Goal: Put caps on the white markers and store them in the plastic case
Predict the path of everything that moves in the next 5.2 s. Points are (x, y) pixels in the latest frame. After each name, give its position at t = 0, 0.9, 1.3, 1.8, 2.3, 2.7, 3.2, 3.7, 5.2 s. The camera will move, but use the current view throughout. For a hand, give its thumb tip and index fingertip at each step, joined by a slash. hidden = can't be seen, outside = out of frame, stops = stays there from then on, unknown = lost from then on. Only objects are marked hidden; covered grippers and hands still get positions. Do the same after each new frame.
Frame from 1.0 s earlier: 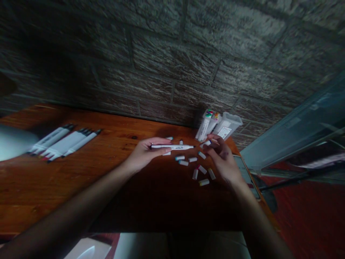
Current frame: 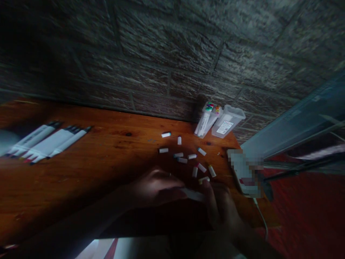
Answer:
white marker with purple end: (191, 194) (229, 98) (226, 96) (221, 98) (226, 93) (232, 87) (206, 116) hidden hidden
clear plastic case filled with markers: (207, 120) (207, 120) (207, 120) (207, 120) (207, 120) (207, 120) (204, 119) (203, 116) (200, 138)
left hand: (184, 197)/(186, 195) (153, 137)/(154, 137) (155, 138)/(156, 138) (157, 139)/(158, 140) (152, 137)/(153, 137) (153, 136)/(153, 135) (153, 136)/(153, 135) (154, 137)/(155, 135) (178, 172)/(176, 140)

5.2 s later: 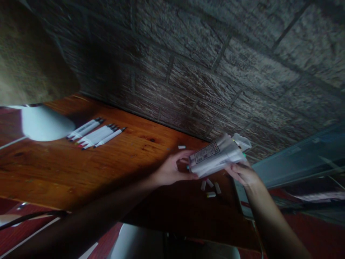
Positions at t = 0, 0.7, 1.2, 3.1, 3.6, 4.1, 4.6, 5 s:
clear plastic case filled with markers: (217, 156) (224, 141) (215, 139) stops
white marker with dark tips: hidden hidden hidden (169, 151) (189, 161) (192, 168) stops
white marker cap with purplish end: (202, 171) (202, 171) (202, 171) (208, 159) (210, 154) (209, 156) (214, 153) (210, 155)
left hand: (197, 180)/(197, 154) (195, 165)/(190, 143) (169, 139)/(166, 132) (169, 154)/(170, 150) (193, 158)/(193, 153) (198, 166)/(198, 160) (198, 164)/(199, 159) (199, 166)/(200, 162)
right hand: (227, 167)/(222, 153) (224, 148)/(226, 140) (210, 139)/(217, 135) (203, 162)/(202, 162) (215, 156)/(211, 151) (214, 158)/(210, 151) (220, 155)/(215, 152) (216, 158)/(215, 155)

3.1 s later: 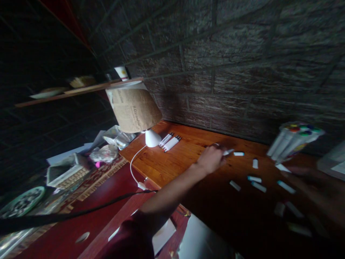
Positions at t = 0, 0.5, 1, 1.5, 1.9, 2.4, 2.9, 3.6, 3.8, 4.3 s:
white marker with dark tips: (222, 154) (246, 166) (251, 174) (252, 173) (252, 174) (239, 157) (238, 153) (240, 155) (243, 155) (242, 159)
white marker cap with purplish end: (282, 168) (282, 160) (280, 162) (289, 159) (280, 160) (267, 176) (266, 175) (262, 177) (264, 175) (268, 172)
left hand: (222, 157)/(224, 153) (250, 162)/(252, 157) (259, 172)/(260, 166) (258, 169)/(260, 164) (260, 172)/(262, 168) (241, 151)/(245, 146) (238, 149)/(242, 143) (240, 151)/(241, 144) (241, 151)/(242, 145) (240, 154)/(242, 146)
right hand: (270, 171)/(271, 171) (292, 162)/(284, 156) (289, 165)/(281, 156) (301, 161)/(293, 157) (291, 165)/(292, 162) (276, 180)/(270, 176) (276, 174)/(275, 173) (270, 181)/(265, 174) (268, 180)/(264, 177) (275, 177)/(271, 174)

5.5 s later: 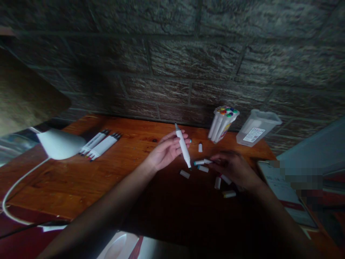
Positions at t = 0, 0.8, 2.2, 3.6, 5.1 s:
white marker with dark tips: (183, 147) (238, 143) (246, 155) (261, 141) (243, 151)
white marker cap with dark end: (185, 174) (186, 174) (196, 153) (192, 168) (192, 168)
white marker with green end: hidden hidden hidden (226, 115) (215, 155)
left hand: (182, 140)/(184, 131) (187, 179)/(188, 174) (197, 158)/(199, 153) (231, 112)/(226, 118) (208, 163)/(211, 159)
right hand: (211, 163)/(209, 161) (242, 143)/(234, 132) (228, 146)/(227, 147) (261, 131)/(251, 146) (217, 147)/(227, 147)

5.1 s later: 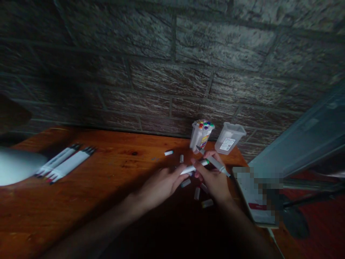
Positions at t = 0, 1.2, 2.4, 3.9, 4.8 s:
white marker with dark tips: (215, 163) (230, 157) (213, 162) (297, 68) (263, 124)
white marker with green end: (193, 168) (200, 156) (191, 182) (198, 116) (187, 188)
white cap of the green marker: hidden (174, 160) hidden hidden (239, 135)
left hand: (186, 176)/(190, 171) (178, 166)/(179, 160) (187, 189)/(185, 184) (196, 112)/(202, 99) (201, 169)/(192, 187)
right hand: (193, 160)/(202, 159) (211, 151)/(222, 150) (199, 152)/(197, 161) (269, 62)/(287, 60) (259, 98)/(250, 120)

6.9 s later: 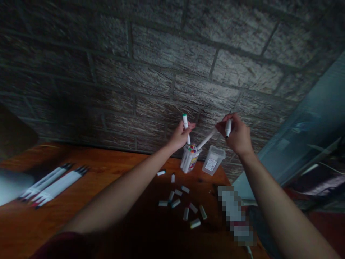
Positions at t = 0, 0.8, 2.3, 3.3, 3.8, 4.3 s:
white marker with purple end: (208, 137) (196, 155) stops
white marker with dark tips: (229, 127) (190, 151) (180, 166) (183, 181) (203, 171) (202, 173)
white marker with green end: (187, 129) (176, 175) (153, 165) (169, 186) (167, 180) (169, 184)
left hand: (191, 127)/(192, 126) (186, 173)/(180, 182) (150, 156)/(153, 156) (173, 188)/(172, 189) (170, 176)/(171, 184) (170, 179)/(175, 188)
right hand: (218, 127)/(223, 122) (183, 144)/(185, 150) (168, 164)/(175, 160) (177, 179)/(179, 173) (197, 167)/(201, 166) (192, 166)/(198, 168)

